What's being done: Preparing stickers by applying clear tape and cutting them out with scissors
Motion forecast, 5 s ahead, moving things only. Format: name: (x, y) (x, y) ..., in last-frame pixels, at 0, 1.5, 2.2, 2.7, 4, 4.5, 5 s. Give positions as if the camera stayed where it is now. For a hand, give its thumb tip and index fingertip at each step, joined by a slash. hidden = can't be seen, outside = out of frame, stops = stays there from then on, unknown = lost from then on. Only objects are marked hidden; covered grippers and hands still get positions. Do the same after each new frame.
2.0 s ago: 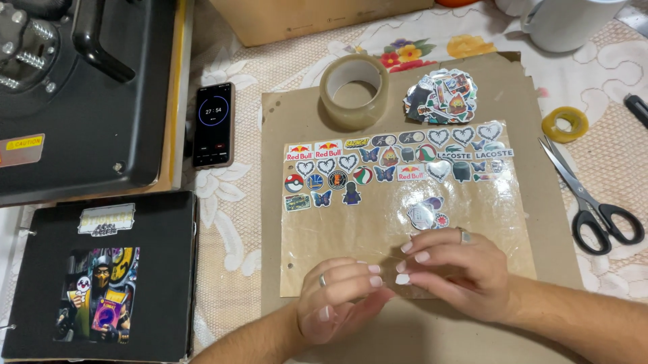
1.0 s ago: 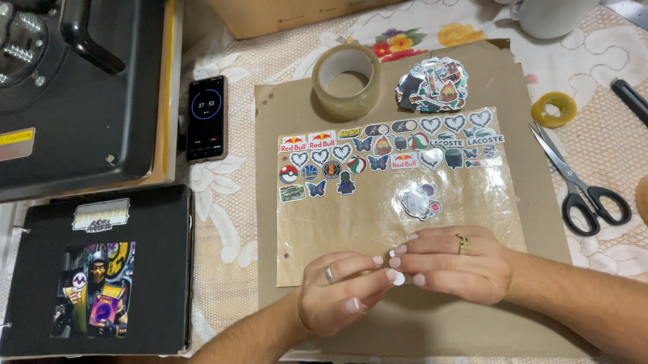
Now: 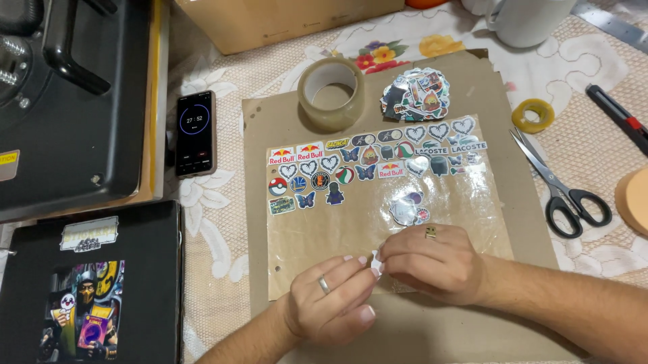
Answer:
small orange guitar sticker: (376, 265) (314, 195) (317, 197) (305, 267) (317, 195) stops
left hand: (366, 311)/(371, 294) (323, 236)/(315, 221) (323, 236)/(307, 207) (303, 244)/(289, 235) (327, 237)/(302, 192) (327, 235)/(304, 196) (324, 240)/(303, 194)
right hand: (395, 277)/(384, 267) (321, 187)/(319, 178) (325, 187)/(329, 176) (353, 326)/(347, 304) (329, 190)/(328, 174) (327, 189)/(329, 174) (373, 141)/(375, 128)

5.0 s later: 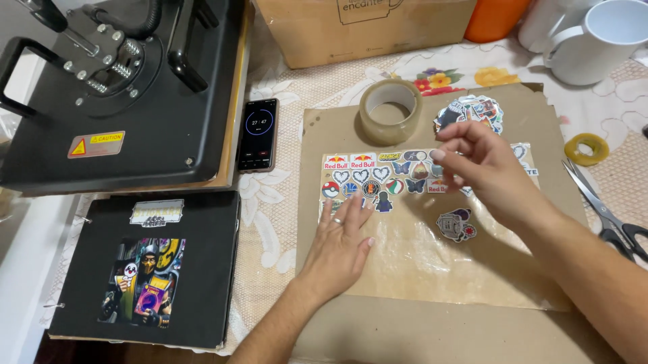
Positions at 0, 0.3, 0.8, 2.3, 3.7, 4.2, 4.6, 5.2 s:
small drink cup sticker: hidden hidden hidden hidden (472, 221) (477, 233) (467, 262) (471, 283)
rounded sticker with white backing: (451, 225) (451, 225) (451, 225) (456, 229) (424, 213) (448, 259) (455, 251) (450, 254)
left hand: (372, 241)/(360, 194) (316, 200)/(307, 175) (428, 284)/(454, 253) (454, 242)/(453, 225) (422, 216)/(415, 206) (452, 234)/(443, 232) (457, 266)/(461, 258) (453, 263)/(462, 265)
right hand: (437, 152)/(439, 141) (490, 196)/(490, 196) (473, 260)/(476, 252) (465, 248)/(455, 191) (475, 231)/(495, 195) (491, 241)/(497, 222) (481, 274)/(482, 260) (481, 283)/(479, 270)

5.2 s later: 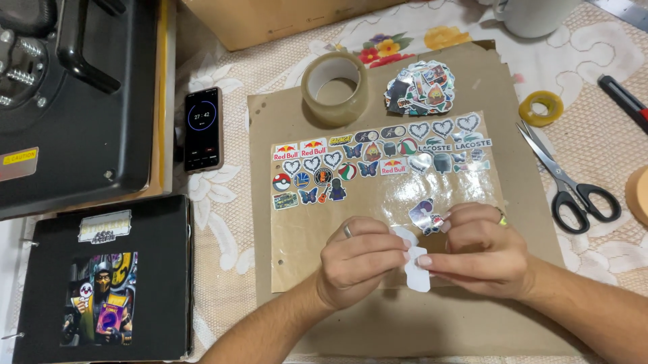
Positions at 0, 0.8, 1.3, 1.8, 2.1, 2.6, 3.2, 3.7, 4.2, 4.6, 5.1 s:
roll of clear packing tape: (335, 89) (335, 89) (335, 89) (335, 89) (335, 89) (335, 89) (335, 89) (335, 89) (331, 87) (333, 79) (368, 173)
small drink cup sticker: (417, 273) (418, 265) (411, 243) (358, 194) (356, 187) (353, 186) hidden hidden hidden hidden (355, 193)
left hand: (393, 258)/(405, 257) (405, 266)/(409, 259) (396, 232)/(401, 237) (338, 216)/(337, 217) (356, 227)/(352, 206) (369, 230)/(354, 197) (379, 235)/(359, 185) (383, 238)/(361, 181) (378, 236)/(358, 178) (382, 244)/(361, 182) (321, 219)/(312, 197)
right hand: (428, 272)/(424, 259) (442, 257)/(419, 249) (418, 244)/(419, 236) (368, 189)/(366, 175) (365, 182)/(363, 169) (363, 182)/(363, 173) (402, 160)/(402, 163) (389, 167)/(390, 156) (358, 99)/(352, 92) (346, 107)/(345, 87) (389, 195)/(374, 159)

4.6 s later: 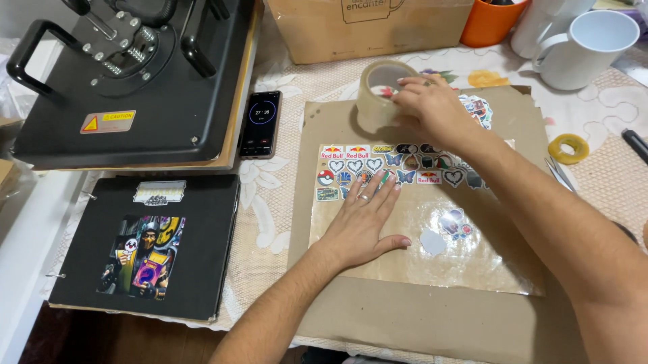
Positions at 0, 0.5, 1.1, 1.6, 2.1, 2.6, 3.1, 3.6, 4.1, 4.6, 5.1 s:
roll of clear packing tape: (387, 97) (418, 171) (436, 179) (441, 187) (438, 202) (433, 227) (410, 243) (414, 247) (407, 242) (405, 239) (405, 219)
white ceramic mug: hidden outside outside outside outside outside outside outside (372, 84) (370, 62) (379, 67)
left hand: (414, 244)/(398, 188) (373, 202)/(368, 182) (412, 195)/(408, 172) (399, 195)/(398, 202) (394, 190)/(393, 195) (409, 236)/(424, 207) (385, 249)/(401, 219) (395, 257)/(408, 225) (396, 254)/(406, 223) (393, 251)/(404, 222) (386, 220)/(377, 198)
right hand: (394, 123)/(396, 106) (434, 192)/(424, 161) (422, 237)/(425, 179) (424, 234)/(418, 192) (428, 238)/(423, 195) (453, 194)/(432, 175) unknown

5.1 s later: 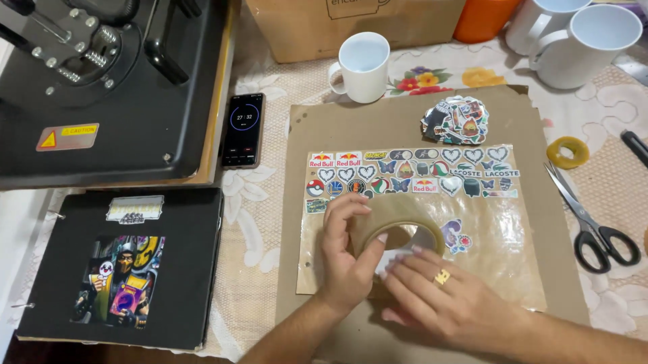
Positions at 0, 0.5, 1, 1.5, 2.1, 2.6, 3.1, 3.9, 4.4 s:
roll of clear packing tape: (399, 239) (403, 231) (417, 233) (421, 235) (422, 236) (420, 239) (423, 245) (415, 233) (420, 234)
left hand: (379, 238)/(369, 214) (413, 257)/(380, 225) (400, 251)/(408, 228) (418, 257)/(414, 254) (418, 259)/(424, 250) (428, 307)/(386, 196) (429, 301)/(395, 201) (427, 278)/(384, 190) (427, 279)/(386, 193)
right hand: (382, 313)/(389, 276) (407, 292)/(416, 277) (408, 281)/(416, 271) (408, 277)/(426, 276) (407, 279)/(420, 273) (425, 291)/(410, 258) (422, 302)/(411, 275) (436, 266)/(439, 207) (455, 232)/(444, 209)

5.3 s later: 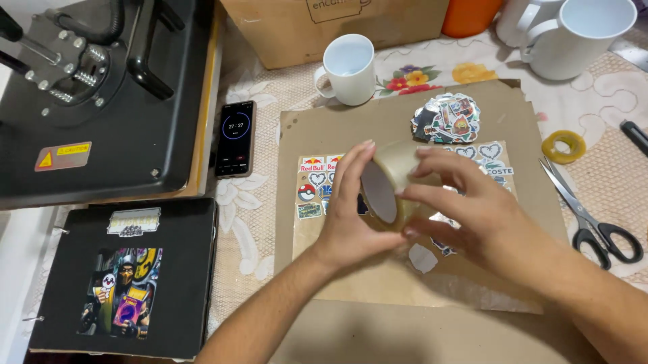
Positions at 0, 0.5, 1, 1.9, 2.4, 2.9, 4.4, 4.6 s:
roll of clear packing tape: (395, 185) (392, 178) (385, 178) (380, 175) (385, 176) (390, 180) (396, 226) (399, 224)
left hand: (411, 232)/(372, 151) (408, 220)/(367, 146) (404, 221)/(353, 156) (400, 211)/(345, 146) (404, 215)/(352, 144) (391, 217)/(360, 142) (383, 268)/(391, 190) (360, 243)/(381, 179)
right hand: (413, 225)/(403, 197) (401, 213)/(396, 194) (394, 221)/(404, 170) (384, 231)/(401, 181) (398, 214)/(407, 173) (398, 218)/(406, 165) (426, 274)/(442, 245) (422, 274)/(445, 238)

